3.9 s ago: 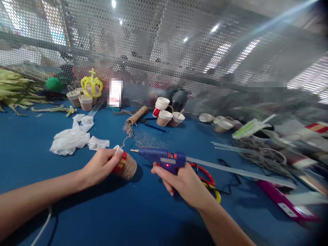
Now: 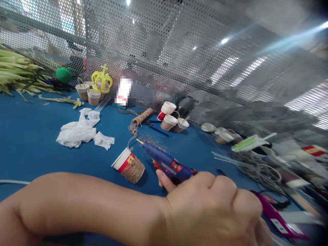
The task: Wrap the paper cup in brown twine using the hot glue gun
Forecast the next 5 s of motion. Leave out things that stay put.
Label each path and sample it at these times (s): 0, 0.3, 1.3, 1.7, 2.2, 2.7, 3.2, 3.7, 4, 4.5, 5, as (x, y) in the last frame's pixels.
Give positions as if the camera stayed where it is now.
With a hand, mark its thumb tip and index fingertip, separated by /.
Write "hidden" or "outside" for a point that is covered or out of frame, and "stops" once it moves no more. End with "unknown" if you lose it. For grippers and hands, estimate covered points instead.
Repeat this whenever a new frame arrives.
red and white paper cup partly wrapped in twine: (129, 166) (131, 165) (136, 162) (137, 162) (135, 164) (133, 160) stops
blue hot glue gun: hidden hidden (180, 144) (175, 167) (170, 170) (167, 176) (167, 172) (164, 178) (167, 171) stops
left hand: (243, 202)/(228, 203) (177, 170)/(171, 165) (130, 174)/(135, 169) (139, 160)/(140, 165) (137, 150)/(133, 163) (135, 149)/(133, 162) (134, 149)/(126, 164) (135, 148)/(131, 163) (133, 151)/(121, 163) (133, 148)/(126, 164) (134, 148)/(127, 164)

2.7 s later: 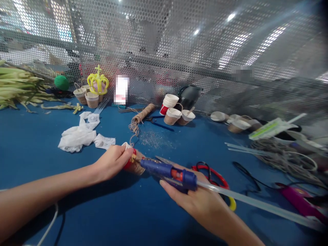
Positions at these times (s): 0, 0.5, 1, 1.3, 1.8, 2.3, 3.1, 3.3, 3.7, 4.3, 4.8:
blue hot glue gun: (170, 174) (170, 171) (166, 177) (170, 170) (168, 173) (169, 171) (170, 166) (168, 165) (170, 167) stops
left hand: (135, 148)/(135, 162) (134, 149)/(128, 165) (134, 147)/(132, 163) (133, 150)/(122, 164) (132, 148)/(127, 164) (133, 148)/(128, 164) (133, 153)/(120, 165) stops
right hand: (163, 181)/(163, 178) (161, 178)/(160, 172) (161, 180)/(162, 186) (162, 178)/(164, 182) (161, 180)/(161, 179) (161, 178)/(161, 179) (162, 174)/(178, 193) (163, 173)/(178, 190) (163, 173)/(181, 195) (164, 177)/(176, 194) (163, 177)/(172, 189)

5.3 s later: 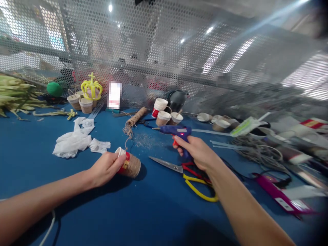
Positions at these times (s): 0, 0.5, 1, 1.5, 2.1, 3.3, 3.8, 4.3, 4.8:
red and white paper cup partly wrapped in twine: (129, 164) (128, 165) (131, 172) (133, 177) (134, 179) (129, 158) (129, 158) (126, 155) (130, 167)
blue hot glue gun: (177, 134) (161, 140) (167, 144) stops
brown twine strand: (128, 134) (128, 134) (136, 143) (141, 144) (137, 144) (131, 140) (131, 140) (131, 139) (131, 143)
left hand: (126, 155)/(116, 167) (130, 167)/(123, 174) (125, 183)/(127, 181) (122, 187)/(131, 181) (119, 190)/(125, 186) (126, 168)/(131, 155) (128, 169)/(131, 155) (126, 156)/(130, 152) (131, 168)/(129, 167)
right hand: (173, 136)/(174, 144) (155, 138)/(155, 144) (138, 145)/(138, 149) (144, 145)/(144, 151) (139, 149)/(141, 156) (138, 150)/(133, 150) (138, 152)/(132, 150) (134, 162)/(134, 146) (139, 164)/(132, 157)

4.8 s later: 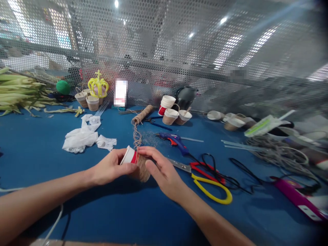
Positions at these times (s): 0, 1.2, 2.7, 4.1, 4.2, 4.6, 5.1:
red and white paper cup partly wrapped in twine: (136, 165) (131, 162) (131, 159) (132, 163) stops
blue hot glue gun: (175, 141) (175, 140) (163, 169) (165, 164) stops
left hand: (138, 165)/(136, 164) (132, 155)/(123, 166) (132, 149)/(133, 161) (131, 152)/(122, 166) (131, 153)/(123, 166) (130, 153)/(125, 168) (130, 154)/(125, 168)
right hand: (146, 162)/(139, 154) (173, 142)/(173, 143) (159, 177)/(157, 175) (162, 167)/(160, 174) (162, 167)/(161, 175) (161, 170)/(160, 175) (161, 175)/(162, 179)

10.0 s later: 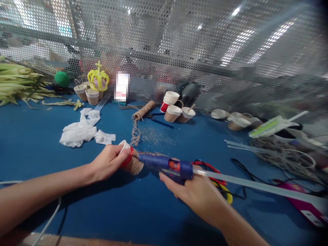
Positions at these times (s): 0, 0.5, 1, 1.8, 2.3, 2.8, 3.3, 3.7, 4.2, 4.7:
red and white paper cup partly wrapped in twine: (131, 159) (131, 160) (131, 160) (133, 168) (135, 172) (136, 175) (137, 175) (137, 175) (136, 167) (133, 165)
blue hot glue gun: (168, 167) (168, 158) (185, 129) (181, 138) stops
brown twine strand: (136, 135) (136, 135) (136, 135) (137, 138) (147, 138) (145, 140) (142, 141) (141, 141) (140, 137) (138, 136)
left hand: (130, 149)/(121, 162) (129, 150)/(121, 163) (130, 151)/(124, 164) (131, 170)/(125, 180) (136, 152)/(133, 167) (137, 158)/(132, 173) (132, 161)/(126, 177) (132, 164)/(120, 178) (131, 168)/(124, 181) (136, 167)/(135, 166)
right hand: (161, 175)/(162, 181) (162, 167)/(167, 176) (181, 132)/(179, 136) (135, 144)/(127, 150) (150, 141)/(148, 146) (144, 145)/(145, 151) (140, 149)/(141, 155) (137, 152)/(139, 157) (139, 147)/(132, 155) (137, 153)/(133, 143)

